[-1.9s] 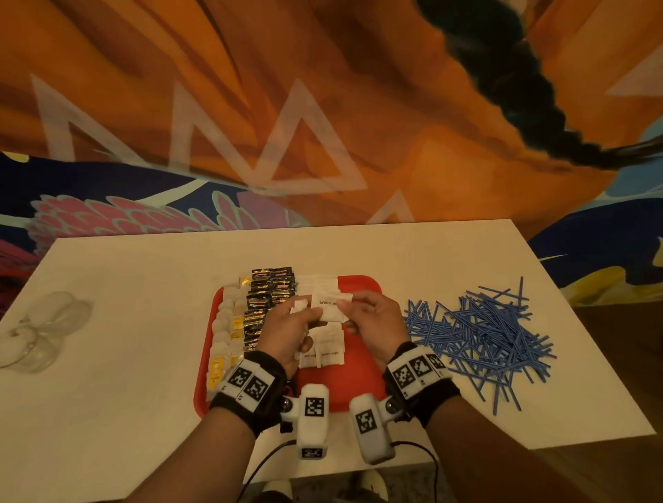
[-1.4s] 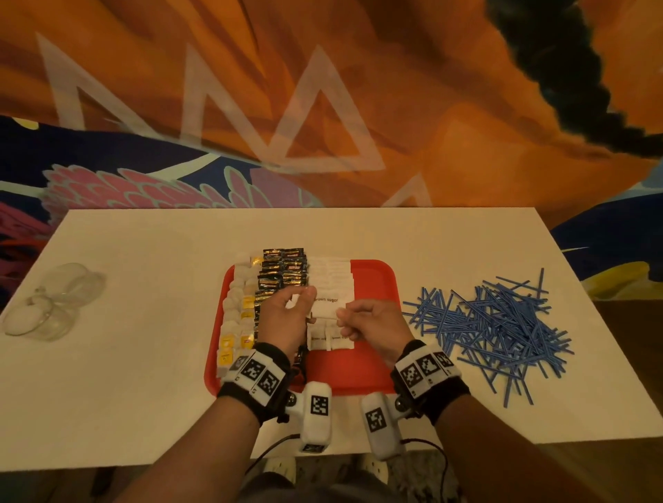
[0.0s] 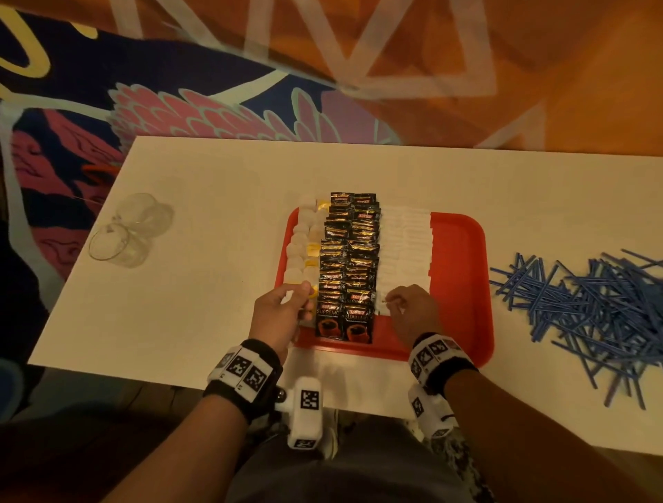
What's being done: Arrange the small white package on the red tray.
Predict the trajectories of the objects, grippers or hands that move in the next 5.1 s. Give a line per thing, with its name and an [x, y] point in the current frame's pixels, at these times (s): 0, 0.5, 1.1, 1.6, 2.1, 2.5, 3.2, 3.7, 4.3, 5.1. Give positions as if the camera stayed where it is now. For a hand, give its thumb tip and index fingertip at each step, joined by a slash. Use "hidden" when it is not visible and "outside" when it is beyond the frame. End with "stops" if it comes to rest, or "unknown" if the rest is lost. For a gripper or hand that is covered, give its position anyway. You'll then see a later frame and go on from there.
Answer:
small white sugar packet: [384, 303] [390, 303] [397, 309] stops
small white sugar packet: hidden hidden [407, 277] [431, 258] [427, 270] [438, 273] [443, 268] [422, 296] [415, 308] [413, 308]
bunch of white sugar packets: [289, 297] [311, 304] [394, 292] [382, 253] [389, 257] [391, 264] [399, 273] [382, 290] [320, 310] [313, 310]
left hand: [305, 282]/[312, 289] [308, 269]/[323, 289] [412, 248]/[420, 272] [419, 246]/[415, 239] [432, 253]/[423, 239] [425, 260]/[418, 248] [438, 271]/[449, 253] [412, 292]/[417, 266] [342, 306]/[349, 288] [337, 302]/[340, 295]
right hand: [394, 302]/[387, 300] [390, 304]/[389, 288] [415, 262]/[420, 264] [447, 263]/[452, 265] [434, 266]/[436, 265] [448, 259]/[456, 253] [466, 250]/[462, 255] [430, 291]/[438, 286] [421, 305]/[427, 303] [412, 310]/[408, 294]

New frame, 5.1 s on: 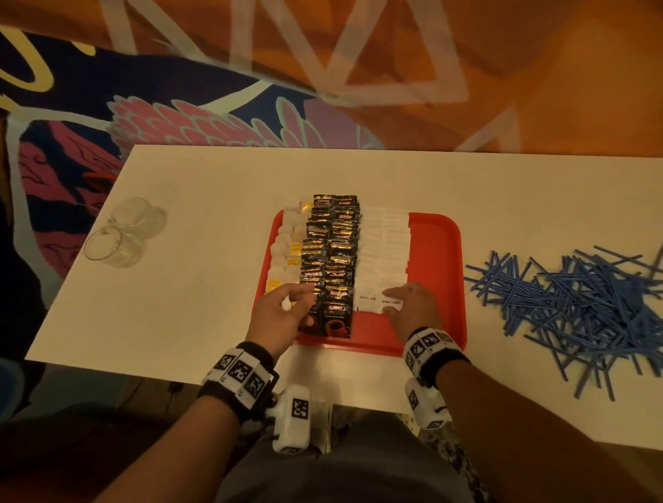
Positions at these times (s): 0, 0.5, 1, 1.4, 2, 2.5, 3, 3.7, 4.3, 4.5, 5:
small white sugar packet: [390, 304] [393, 309] [398, 316] [398, 316] [398, 316] [398, 316] hidden hidden hidden hidden hidden
small white sugar packet: hidden [359, 284] [399, 273] [394, 265] [401, 281] [383, 278] [382, 310] [368, 309] [361, 306] [364, 308] [371, 312]
bunch of white sugar packets: [287, 303] [348, 303] hidden hidden hidden hidden hidden hidden hidden hidden hidden
left hand: [310, 295]/[313, 288] [339, 243]/[380, 277] [402, 260]/[409, 272] [394, 260]/[399, 262] [391, 264]/[397, 272] [373, 251]/[379, 258] [322, 268]/[331, 277] [279, 284]/[289, 289] [280, 260]/[300, 275] [309, 244]/[323, 254] [377, 229]/[393, 241]
right hand: [387, 305]/[385, 291] [363, 287]/[358, 275] [406, 259]/[409, 262] [395, 268]/[404, 260] [398, 273]/[403, 270] [389, 280]/[394, 281] [392, 310]/[399, 306] [377, 305]/[384, 306] [358, 294]/[357, 283] [331, 286]/[337, 289] [381, 265]/[386, 250]

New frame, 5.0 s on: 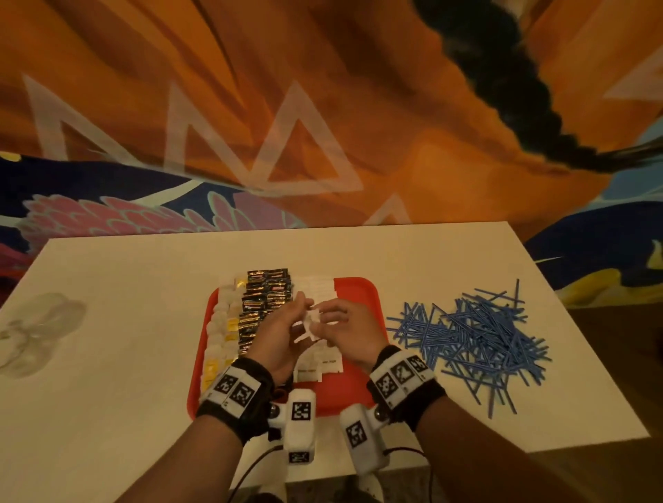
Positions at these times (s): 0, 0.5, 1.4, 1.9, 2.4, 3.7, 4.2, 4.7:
small white sugar packet: [311, 325] [326, 321] [324, 313] [320, 318] [333, 363] [325, 374] [324, 378] [325, 382]
left hand: [302, 295]/[317, 304] [322, 311]/[318, 306] [308, 313]/[308, 306] [310, 321]/[316, 304] [288, 356]/[294, 344] [308, 384]/[315, 370] [306, 369]/[314, 363] [309, 365]/[312, 358]
right hand: [309, 326]/[312, 312] [329, 311]/[331, 305] [333, 309]/[336, 299] [326, 314]/[333, 297] [336, 362]/[341, 355] [330, 365]/[321, 359] [326, 369]/[319, 357] [326, 366]/[315, 353]

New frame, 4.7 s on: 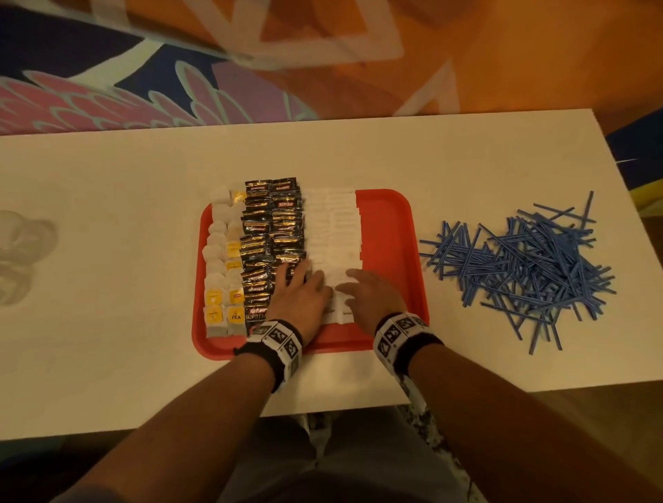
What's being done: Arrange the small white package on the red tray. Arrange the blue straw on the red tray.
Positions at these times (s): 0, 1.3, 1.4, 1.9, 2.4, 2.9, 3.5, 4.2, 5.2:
bundle of blue straws: hidden hidden hidden hidden hidden hidden [481, 244] [548, 188] hidden
loose pile of blue straws: [525, 264] [525, 264] [525, 264] [525, 264] [532, 263] [543, 261] [570, 257] [641, 221] [641, 221]
left hand: [328, 299]/[330, 289] [326, 287]/[328, 237] [328, 281]/[329, 232] [441, 278]/[440, 239] [494, 288]/[497, 248] [487, 275]/[473, 251] [474, 263]/[464, 263] [557, 208]/[537, 231] unknown
right hand: [347, 297]/[334, 282] [345, 294]/[334, 239] [349, 290]/[345, 240] [451, 315]/[458, 293] [544, 314]/[540, 295] [542, 305]/[539, 289] [546, 294]/[542, 287] [605, 128]/[584, 128] outside

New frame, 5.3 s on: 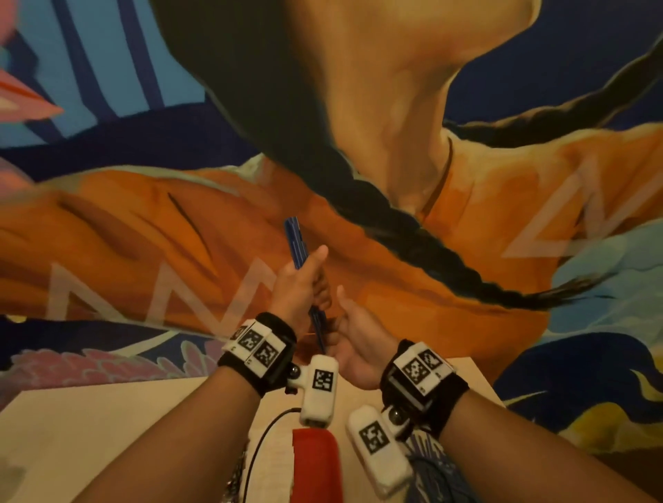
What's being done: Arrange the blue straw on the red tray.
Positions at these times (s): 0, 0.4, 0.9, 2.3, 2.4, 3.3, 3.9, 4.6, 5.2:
bundle of blue straws: [307, 279] [300, 275] [324, 258] [359, 221] [366, 221] [344, 223] [343, 241] [343, 300] [319, 451]
left hand: [326, 250]/[315, 271] [323, 258]/[311, 291] [330, 263]/[320, 277] [352, 214]/[355, 208] [360, 214]/[363, 208] [325, 189]/[330, 208] [336, 207]/[329, 230] [351, 303]/[355, 298] [324, 446]/[327, 450]
right hand: [338, 287]/[302, 324] [332, 277]/[288, 299] [323, 177]/[314, 222] [393, 160]/[383, 173] [421, 133]/[384, 161] [348, 242]/[340, 213] [356, 274]/[352, 257] [362, 320]/[360, 328] [353, 499]/[358, 479]

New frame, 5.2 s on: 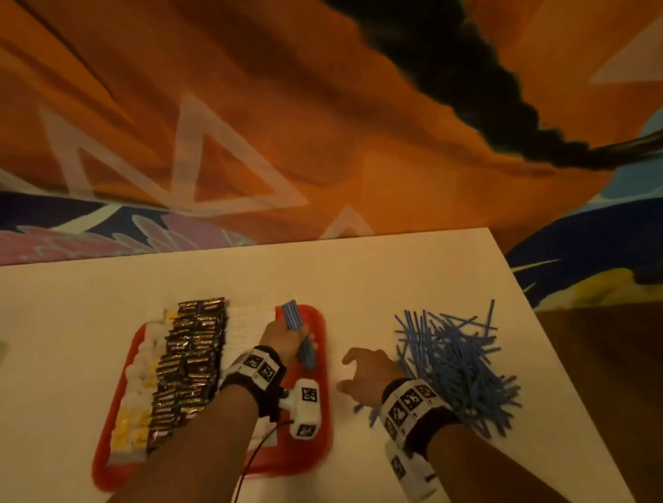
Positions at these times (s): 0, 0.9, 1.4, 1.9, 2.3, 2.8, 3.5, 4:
bundle of blue straws: [299, 334] [310, 346] stops
loose pile of blue straws: [456, 365] [456, 365] [456, 365] [456, 365] [456, 365] [458, 364] [520, 366] [528, 364]
left hand: [304, 331]/[307, 335] [318, 343]/[299, 342] [301, 347]/[305, 347] [296, 359]/[299, 353] [296, 366]/[303, 350] [393, 388]/[377, 361] [464, 373]/[421, 340] [439, 362]/[413, 330]
right hand: [333, 386]/[341, 363] [344, 397]/[348, 392] [314, 353]/[308, 344] [312, 361]/[306, 344] [310, 363]/[312, 343] [436, 381]/[447, 356] [473, 396]/[465, 368] [475, 392]/[472, 363]

